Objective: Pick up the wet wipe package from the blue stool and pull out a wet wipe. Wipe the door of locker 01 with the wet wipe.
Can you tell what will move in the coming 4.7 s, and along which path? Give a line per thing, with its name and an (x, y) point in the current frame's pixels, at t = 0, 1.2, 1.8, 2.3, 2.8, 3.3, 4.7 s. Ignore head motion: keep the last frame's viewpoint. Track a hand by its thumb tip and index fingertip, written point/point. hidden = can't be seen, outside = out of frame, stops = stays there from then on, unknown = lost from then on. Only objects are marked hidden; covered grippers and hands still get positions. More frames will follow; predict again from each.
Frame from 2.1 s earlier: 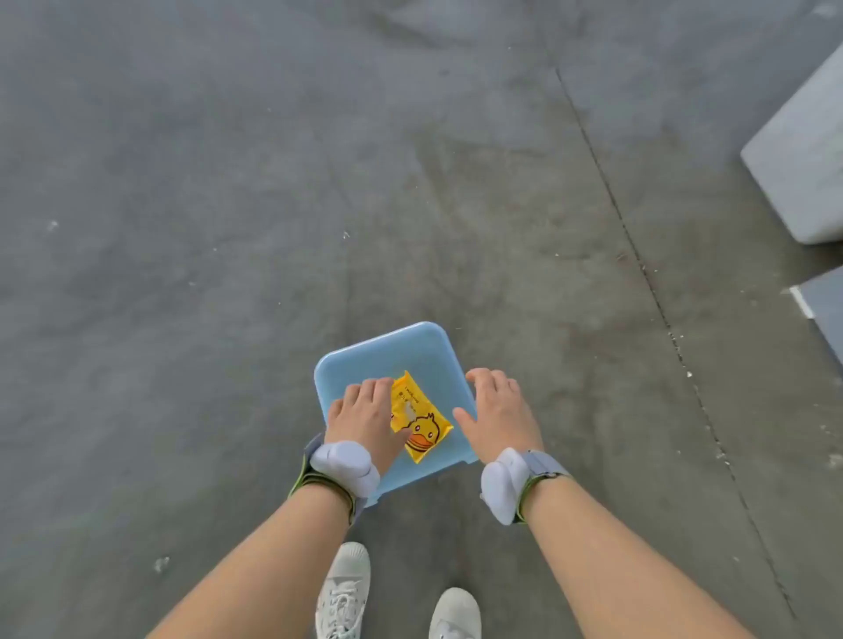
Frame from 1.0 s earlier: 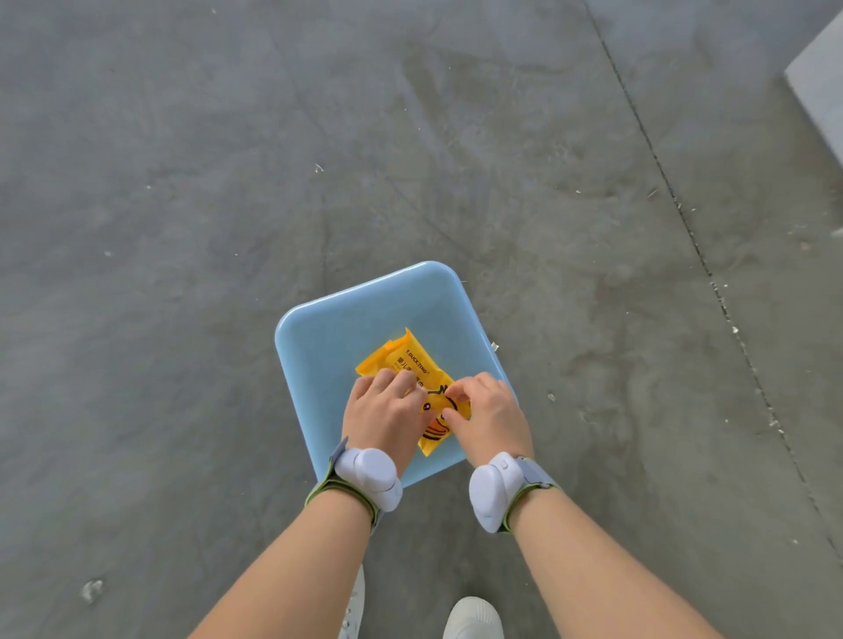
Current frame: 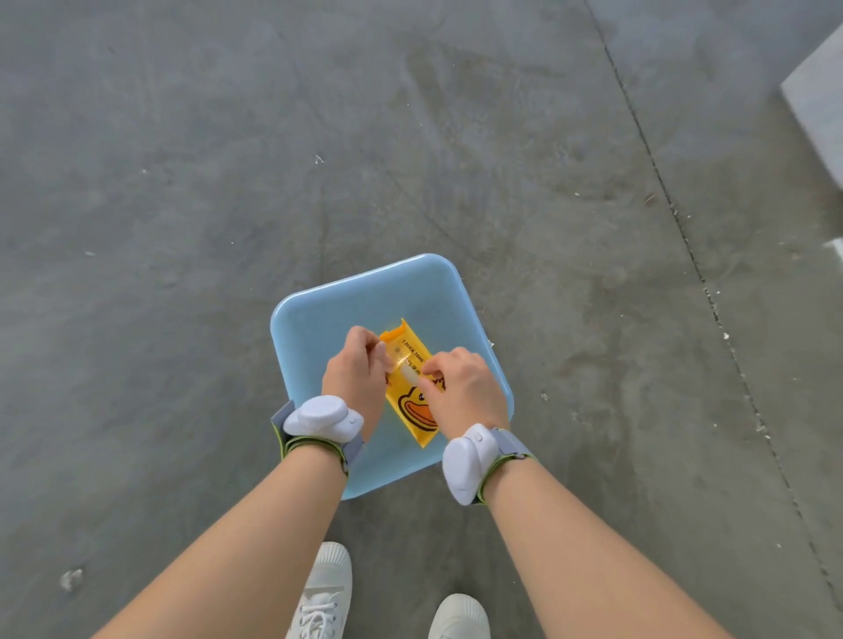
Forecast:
white wet wipe: hidden (422, 361) (437, 372) (469, 353) (508, 394) (591, 377) hidden
left hand: (374, 343)/(377, 354) (381, 351)/(379, 368) (441, 392)/(397, 337) (436, 397)/(397, 340) (433, 429)/(433, 371) (498, 341)/(510, 332) unknown
right hand: (419, 370)/(424, 368) (445, 347)/(448, 333) (456, 356)/(456, 342) (495, 301)/(499, 285) (533, 339)/(537, 327) (594, 314)/(600, 294) unknown

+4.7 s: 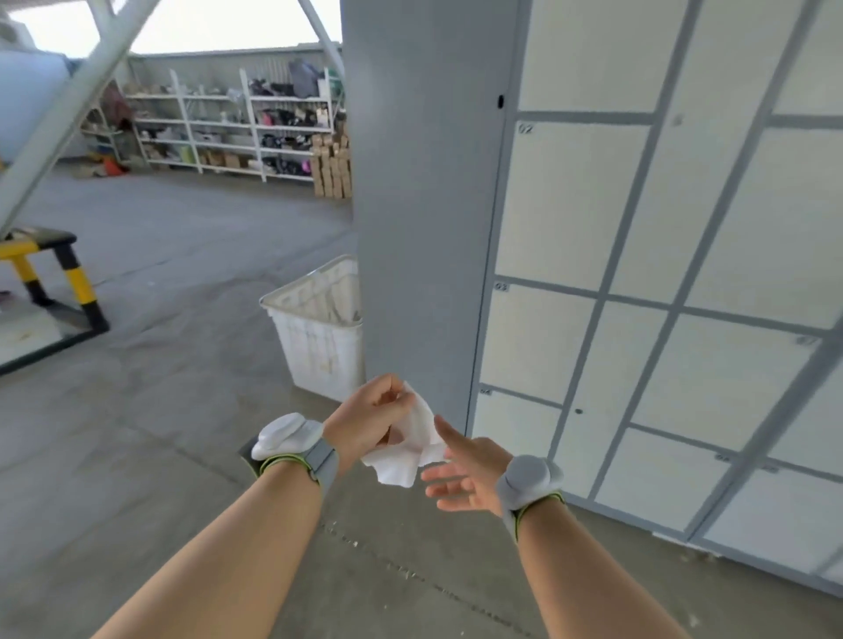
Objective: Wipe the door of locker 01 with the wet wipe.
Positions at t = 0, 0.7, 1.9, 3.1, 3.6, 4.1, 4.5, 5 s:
white wet wipe: (406, 441) (498, 255) (604, 87) outside outside outside outside outside
left hand: (411, 396)/(405, 410) (471, 226)/(471, 240) (570, 75)/(569, 84) outside outside outside outside outside
right hand: (430, 420)/(435, 460) (523, 273)/(520, 269) (652, 41)/(630, 49) outside outside outside outside outside

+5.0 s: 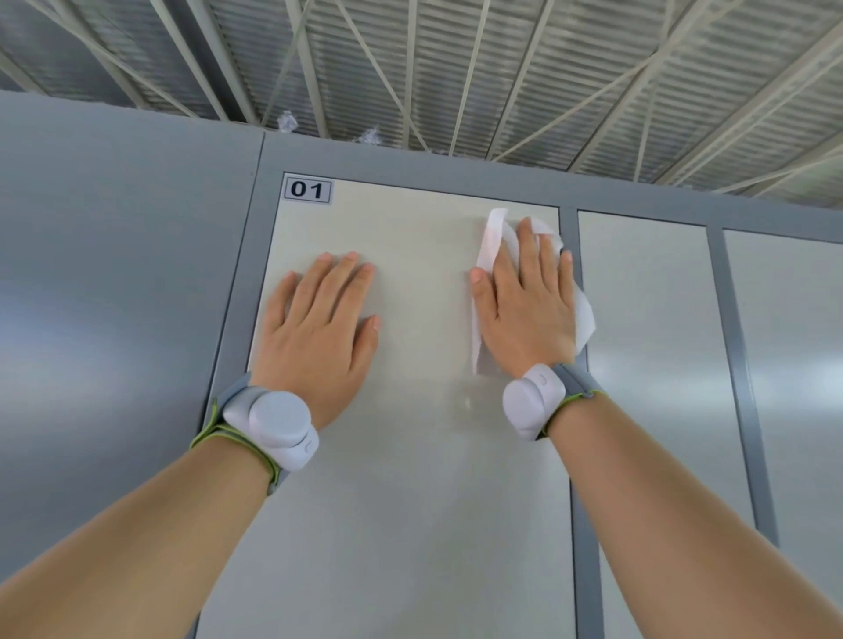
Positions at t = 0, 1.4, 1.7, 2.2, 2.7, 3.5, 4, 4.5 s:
white wet wipe: (527, 290) (513, 278) (507, 273) (515, 277) (467, 280) (445, 268) (418, 287) (422, 255)
left hand: (366, 313)/(355, 264) (364, 310)/(353, 262) (365, 309)/(355, 262) (364, 312)/(354, 266) (341, 304)/(343, 266) (317, 300)/(314, 256) (277, 302)/(274, 257) (278, 305)/(273, 260)
right hand: (482, 270)/(505, 240) (464, 262)/(488, 238) (461, 251)/(493, 216) (471, 254)/(485, 211) (421, 262)/(428, 217) (398, 246)/(403, 211) (372, 271)/(373, 227) (373, 237)/(387, 194)

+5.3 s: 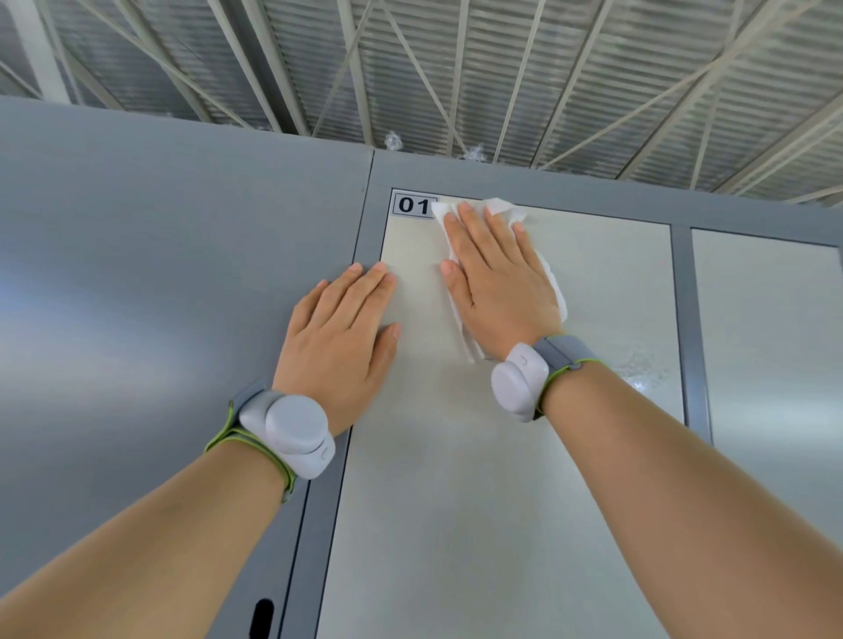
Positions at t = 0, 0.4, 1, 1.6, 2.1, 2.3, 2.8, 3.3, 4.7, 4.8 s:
white wet wipe: (498, 274) (486, 284) (459, 271) (447, 308) (451, 306) (446, 327) (458, 322) (512, 319) (549, 336) (551, 329)
left hand: (387, 319)/(380, 276) (368, 323)/(373, 279) (370, 327)/(375, 295) (361, 326)/(368, 306) (352, 330)/(368, 311) (345, 328)/(368, 309) (348, 327)/(368, 311) (346, 332)/(365, 312) (437, 335)/(434, 306) (441, 336)/(436, 304)
right hand: (450, 259)/(454, 218) (439, 266)/(440, 224) (413, 259)/(413, 219) (410, 303)/(389, 263) (406, 300)/(398, 255) (400, 323)/(394, 278) (408, 311)/(419, 265) (466, 306)/(481, 255) (524, 371)/(517, 300) (533, 361)/(519, 301)

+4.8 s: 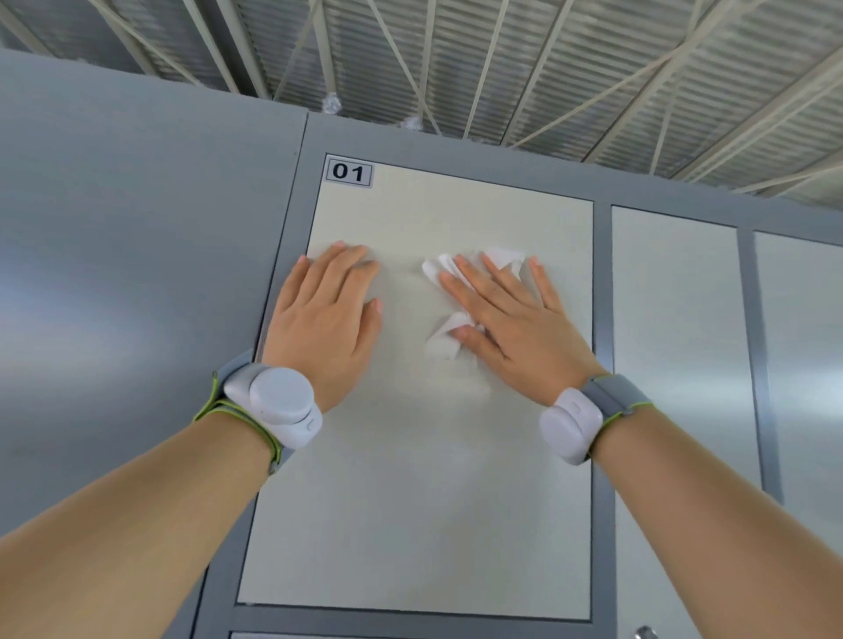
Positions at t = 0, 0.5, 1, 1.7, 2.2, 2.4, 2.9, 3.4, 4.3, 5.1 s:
white wet wipe: (476, 295) (481, 298) (552, 286) (561, 300) (515, 327) (557, 320) (524, 337) (554, 332) (540, 307) (527, 287)
left hand: (368, 300)/(367, 270) (408, 312)/(395, 261) (406, 310)/(393, 258) (405, 311)/(392, 258) (403, 312)/(389, 257) (405, 311)/(391, 256) (405, 312)/(391, 257) (404, 318)/(392, 263) (368, 349)/(353, 289) (366, 350)/(353, 292)
right hand: (457, 325)/(448, 269) (452, 320)/(462, 270) (529, 303)/(562, 254) (540, 318)/(564, 274) (493, 348)/(507, 298) (535, 341)/(559, 294) (497, 359)/(513, 304) (526, 348)/(555, 301) (507, 328)/(536, 281) (498, 310)/(510, 262)

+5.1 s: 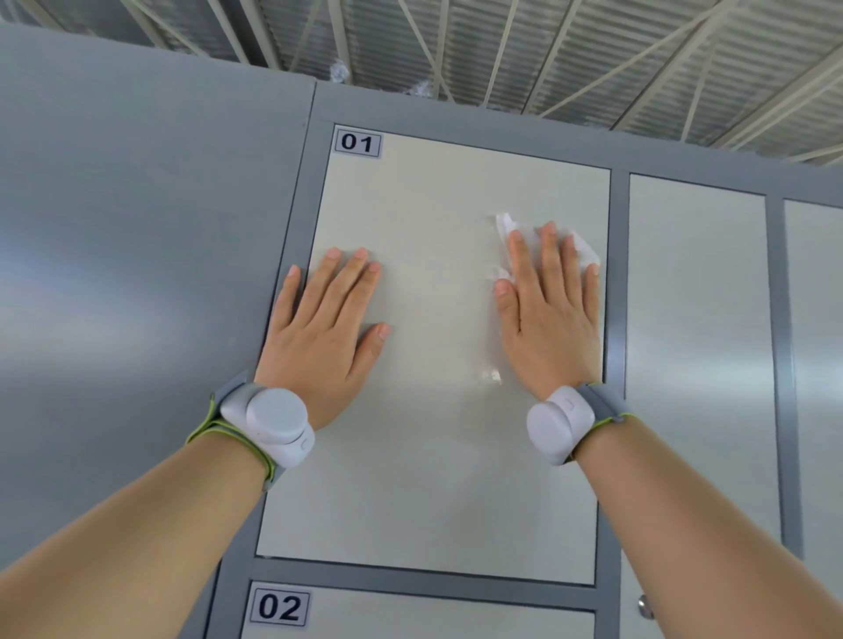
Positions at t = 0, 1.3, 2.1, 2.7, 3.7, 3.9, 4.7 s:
white wet wipe: (540, 257) (421, 299) (439, 271) (436, 253) (354, 288) (353, 286) (343, 316)
left hand: (377, 319)/(364, 262) (323, 312)/(314, 257) (322, 311)/(315, 258) (287, 315)/(289, 265) (281, 320)/(289, 280) (280, 324)/(285, 285) (250, 321)/(282, 284)
right hand: (510, 280)/(523, 231) (403, 311)/(408, 261) (424, 283)/(427, 234) (414, 265)/(430, 216) (339, 308)/(337, 256) (337, 307)/(340, 254) (320, 336)/(330, 278)

